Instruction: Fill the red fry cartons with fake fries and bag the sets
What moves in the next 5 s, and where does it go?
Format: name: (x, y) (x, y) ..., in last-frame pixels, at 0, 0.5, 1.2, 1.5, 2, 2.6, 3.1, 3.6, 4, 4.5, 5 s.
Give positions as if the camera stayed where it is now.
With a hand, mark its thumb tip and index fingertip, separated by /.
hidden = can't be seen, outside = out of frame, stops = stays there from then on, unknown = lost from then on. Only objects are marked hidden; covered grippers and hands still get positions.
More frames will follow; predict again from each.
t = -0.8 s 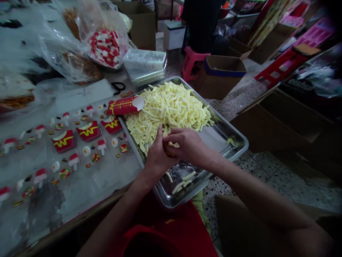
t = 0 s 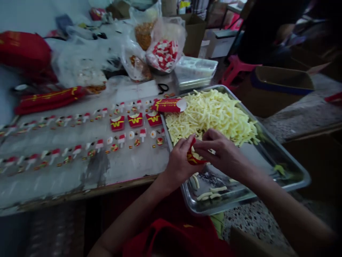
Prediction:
red fry carton with yellow W: (196, 155) (158, 154) (161, 163) (164, 159) stops
red fry carton with yellow W: hidden hidden hidden hidden (180, 101) (170, 134) (173, 155) (188, 163) (203, 140) (170, 137) (170, 150)
small bunch of pale yellow fake fries: (197, 153) (161, 146) hidden hidden hidden hidden hidden hidden hidden hidden hidden
left hand: (204, 163)/(196, 135) (149, 159)/(141, 142) (165, 169)/(162, 147) (168, 148)/(164, 126) (182, 114)/(185, 94) (176, 142)/(165, 118) (178, 164)/(174, 139) (188, 172)/(192, 148) (206, 145)/(208, 118) (178, 145)/(172, 120) (175, 158)/(173, 131)
right hand: (197, 150)/(193, 152) (165, 148)/(163, 148) (164, 157)/(163, 158) (182, 106)/(184, 111) (190, 97)/(191, 97) (191, 166)/(200, 162) (201, 163)/(205, 165) (204, 161)/(204, 161) (207, 140)/(199, 141) (189, 155)/(202, 159) (202, 163)/(202, 166)

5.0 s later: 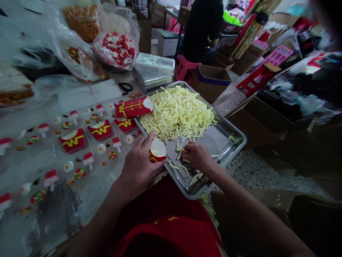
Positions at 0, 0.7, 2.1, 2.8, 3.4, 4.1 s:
red fry carton with yellow W: (157, 151) (165, 152) (156, 145) (147, 151) (155, 156) (177, 154)
small bunch of pale yellow fake fries: hidden hidden (196, 179) (191, 161) (176, 164) (177, 147)
left hand: (164, 158)/(155, 131) (165, 158)/(163, 135) (165, 151)/(153, 127) (157, 156)/(143, 132) (163, 161)/(153, 137) (177, 155)/(175, 137)
right hand: (186, 153)/(186, 155) (183, 150)/(183, 152) (203, 174)/(199, 177) (192, 167)/(191, 158) (179, 166)/(179, 164) (179, 152)/(177, 155)

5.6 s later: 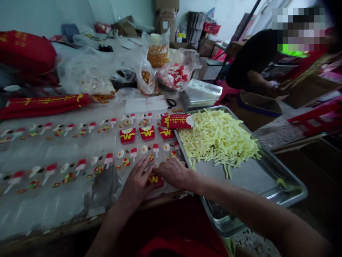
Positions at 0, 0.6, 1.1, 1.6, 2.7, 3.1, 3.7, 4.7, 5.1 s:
red fry carton with yellow W: hidden hidden (217, 124) (204, 152) (211, 167) (220, 190) (231, 191) (213, 177) (208, 178)
nested stack of red fry cartons: (177, 121) (171, 117) (179, 122) stops
left hand: (159, 182)/(156, 165) (190, 129)/(192, 116) (224, 133)/(223, 106) (211, 160)/(202, 136) (212, 175)/(212, 153) (215, 194)/(217, 178) (232, 199)/(234, 175) (217, 187)/(213, 160) (209, 183)/(207, 161)
right hand: (159, 173)/(155, 172) (189, 121)/(187, 120) (226, 123)/(221, 126) (233, 167)/(229, 167) (230, 179)/(229, 179) (227, 176)/(226, 177) (249, 197)/(244, 198) (222, 170)/(223, 173) (224, 173)/(224, 174)

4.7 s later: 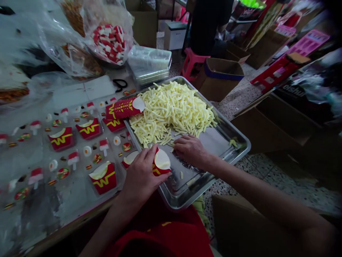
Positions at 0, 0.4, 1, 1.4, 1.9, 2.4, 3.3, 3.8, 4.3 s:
red fry carton with yellow W: (161, 162) (158, 163) (167, 169) (145, 163) (152, 165) (143, 167) (146, 167) (148, 168) (130, 168)
left hand: (167, 170)/(159, 144) (160, 168)/(156, 147) (173, 176)/(169, 150) (155, 167)/(140, 144) (160, 173)/(151, 147) (152, 174)/(140, 149) (154, 177)/(142, 151) (154, 176)/(144, 151) (145, 168)/(131, 147)
right hand: (176, 150)/(177, 152) (178, 152)/(177, 154) (173, 173)/(170, 174) (169, 142)/(166, 142) (178, 154)/(175, 153) (168, 148)/(168, 152) (174, 149)/(167, 142) (172, 152)/(169, 150) (135, 170)/(129, 178)

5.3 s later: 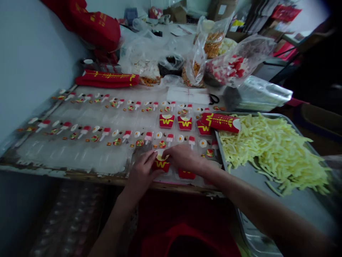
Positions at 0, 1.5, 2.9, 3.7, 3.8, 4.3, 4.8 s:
red fry carton with yellow W: hidden (271, 143) (266, 192) (263, 170) (258, 169) (263, 169) (273, 174)
left hand: (161, 171)/(158, 154) (277, 159)/(278, 126) (266, 198)/(266, 180) (267, 182)/(266, 153) (265, 181)/(263, 152) (268, 182)/(269, 152) (278, 189)/(284, 157)
right hand: (168, 159)/(163, 160) (332, 184)/(315, 176) (273, 188)/(270, 189) (286, 170)/(277, 164) (289, 185)/(279, 179) (307, 184)/(297, 178) (308, 223)/(303, 219)

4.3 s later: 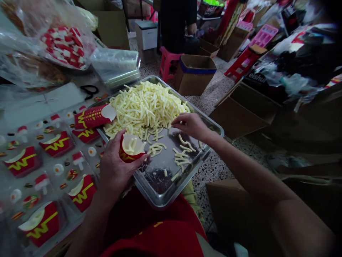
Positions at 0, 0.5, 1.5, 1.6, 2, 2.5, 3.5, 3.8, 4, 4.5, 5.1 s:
red fry carton with yellow W: (132, 148) (138, 147) (169, 175) (168, 176) (120, 177) (128, 172) (102, 184) outside outside outside outside
small bunch of pale yellow fake fries: (156, 149) (156, 149) (156, 149) (156, 149) (156, 149) (161, 148) (111, 171) hidden hidden hidden hidden
left hand: (145, 153)/(126, 130) (151, 154)/(136, 127) (171, 178)/(171, 157) (173, 183)/(171, 159) (133, 178)/(117, 155) (140, 176)/(125, 151) (123, 177)/(95, 162) (49, 227)/outside outside outside (87, 140)/(66, 117)
right hand: (174, 128)/(171, 127) (184, 155)/(183, 153) (171, 170)/(171, 173) (167, 180)/(166, 186) (159, 147)/(154, 146) (166, 148)/(165, 147) (107, 171)/(106, 173) (15, 245)/(15, 252) outside (3, 254)/(7, 253) (102, 115)/(111, 116)

